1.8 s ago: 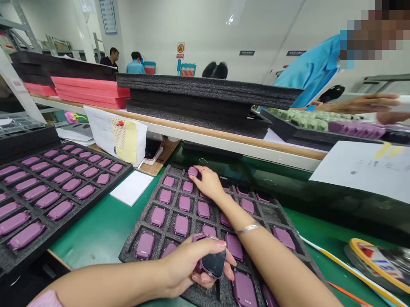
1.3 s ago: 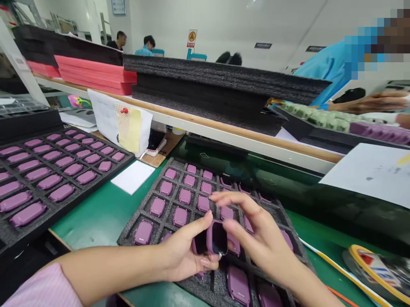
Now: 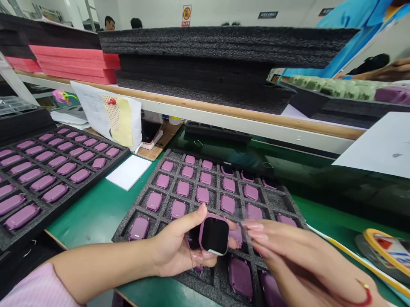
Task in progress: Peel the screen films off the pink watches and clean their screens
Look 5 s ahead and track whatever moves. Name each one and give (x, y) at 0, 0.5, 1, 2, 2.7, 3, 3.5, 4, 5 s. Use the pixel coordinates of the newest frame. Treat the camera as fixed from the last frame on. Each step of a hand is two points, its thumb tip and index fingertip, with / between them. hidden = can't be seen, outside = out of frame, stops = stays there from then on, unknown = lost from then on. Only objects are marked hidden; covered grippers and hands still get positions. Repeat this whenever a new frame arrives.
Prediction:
pink smartwatch: (214, 235) (215, 236) (215, 236) (175, 155) stops
pink smartwatch: (194, 236) (194, 241) (194, 239) (205, 254) (207, 230) (209, 232) (209, 234) (210, 235) (237, 225)
clear screen film: hidden hidden hidden (207, 253) (208, 229) (245, 210) (235, 215) hidden hidden
left hand: (211, 204)/(231, 231) (214, 209)/(218, 233) (213, 203)/(215, 237) (212, 210)/(225, 259) (208, 203)/(214, 230) (203, 196)/(228, 229) (204, 196)/(232, 234) (206, 196)/(231, 234) (210, 202)/(213, 226)
right hand: (251, 243)/(248, 233) (212, 255)/(210, 229) (214, 249)/(217, 215) (174, 171)/(171, 166) (211, 234)/(214, 240) (257, 208)/(258, 219) (247, 225)/(244, 223) unknown

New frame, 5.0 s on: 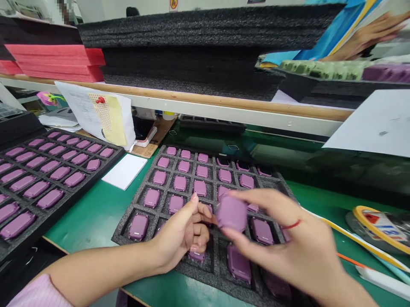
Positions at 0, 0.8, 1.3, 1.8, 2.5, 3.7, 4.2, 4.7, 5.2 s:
pink smartwatch: (232, 214) (275, 190) stops
set of three pink smartwatches: (243, 165) (243, 165) (239, 160) (220, 156) (209, 212) (224, 237) (223, 240) (221, 247) (219, 247)
left hand: (205, 194)/(210, 217) (224, 228)/(224, 247) (231, 233)/(225, 246) (232, 240)/(224, 245) (200, 192)/(215, 204) (243, 260)/(235, 235) (245, 275)/(237, 242) (243, 278)/(239, 234) (235, 253)/(245, 236)
right hand: (230, 218)/(233, 193) (254, 166)/(254, 163) (233, 164)/(233, 160) (215, 160)/(214, 156) (210, 209)/(199, 182) (204, 244)/(219, 182) (203, 252)/(219, 184) (255, 220)/(228, 176) (221, 249)/(203, 189)

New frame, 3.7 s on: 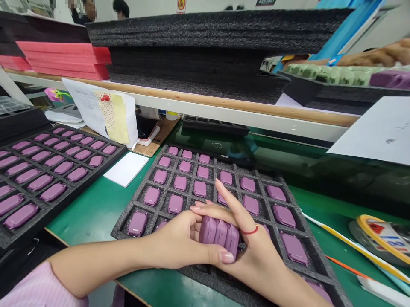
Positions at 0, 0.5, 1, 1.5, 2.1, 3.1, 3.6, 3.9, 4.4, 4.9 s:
set of three pink smartwatches: (220, 236) (219, 239) (217, 246) (215, 245) (208, 235) stops
left hand: (239, 261)/(232, 236) (240, 275)/(234, 243) (238, 278)/(236, 234) (231, 253)/(241, 237) (205, 229)/(222, 220) (199, 230)/(220, 223) (206, 232)/(218, 228) stops
right hand: (201, 243)/(218, 182) (199, 251)/(219, 184) (253, 221)/(228, 177) (217, 248)/(203, 189) (220, 230)/(203, 197) (221, 230)/(207, 194) (220, 232)/(206, 195) stops

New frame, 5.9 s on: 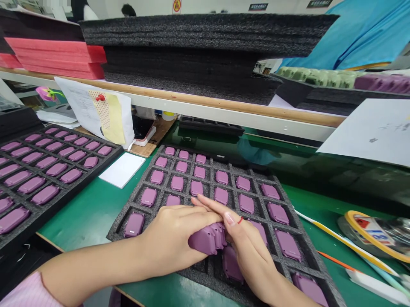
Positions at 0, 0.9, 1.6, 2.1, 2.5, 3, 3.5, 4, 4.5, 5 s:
set of three pink smartwatches: (209, 238) (216, 252) (218, 234) (216, 235) (214, 234) (213, 231) (210, 230) (213, 230) (212, 230) (211, 233)
left hand: (200, 239)/(226, 222) (226, 255)/(243, 246) (242, 268)/(229, 225) (240, 281)/(229, 224) (235, 274)/(227, 222) (238, 273)/(222, 220) (218, 248)/(216, 220) (223, 261)/(218, 223) (242, 276)/(221, 219) (236, 264)/(219, 219)
right hand: (223, 212)/(200, 194) (224, 269)/(194, 194) (200, 241)/(222, 185) (195, 245)/(218, 184) (196, 239)/(214, 186) (194, 238)/(216, 180) (201, 232)/(214, 184) (198, 234)/(214, 184) (195, 234)/(216, 179) (197, 232)/(218, 182)

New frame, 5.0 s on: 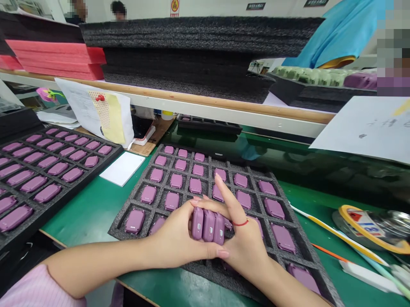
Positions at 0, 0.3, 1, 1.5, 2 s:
set of three pink smartwatches: (208, 226) (208, 225) (206, 228) (211, 235) (211, 236)
white plastic pry tool: (365, 275) (365, 275) (365, 275) (377, 278) (256, 269)
small white cleaning cloth: hidden hidden hidden (352, 263) (230, 252)
left hand: (232, 253)/(216, 213) (239, 273)/(217, 211) (228, 259)/(214, 219) (229, 268)/(223, 226) (229, 272)/(224, 228)
right hand: (196, 225)/(215, 177) (190, 231)/(214, 174) (196, 259)/(215, 192) (362, 263)/(353, 262) (240, 259)/(234, 255)

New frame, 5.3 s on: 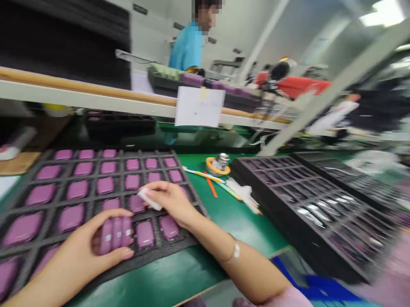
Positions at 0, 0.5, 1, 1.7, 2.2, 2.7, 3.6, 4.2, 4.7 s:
white plastic pry tool: (152, 201) (146, 205) (104, 253) (103, 251) (132, 226) (209, 199) stops
small white cleaning cloth: (143, 194) (143, 198) (103, 253) (104, 250) (123, 224) (242, 190) (101, 234) (106, 237) (115, 238)
left hand: (128, 247)/(123, 217) (133, 261)/(129, 224) (133, 260)/(133, 225) (133, 257)/(134, 224) (136, 258)/(131, 221) (132, 249)/(128, 218) (132, 258)/(128, 229) (134, 256)/(129, 223) (134, 252)/(127, 219)
right hand: (140, 193)/(140, 192) (141, 197)/(142, 194) (118, 246)/(103, 252) (113, 242)/(107, 246) (130, 222)/(125, 224) (217, 184)/(215, 188) (103, 231)/(101, 238) (113, 230)/(115, 233) (122, 229)/(120, 236)

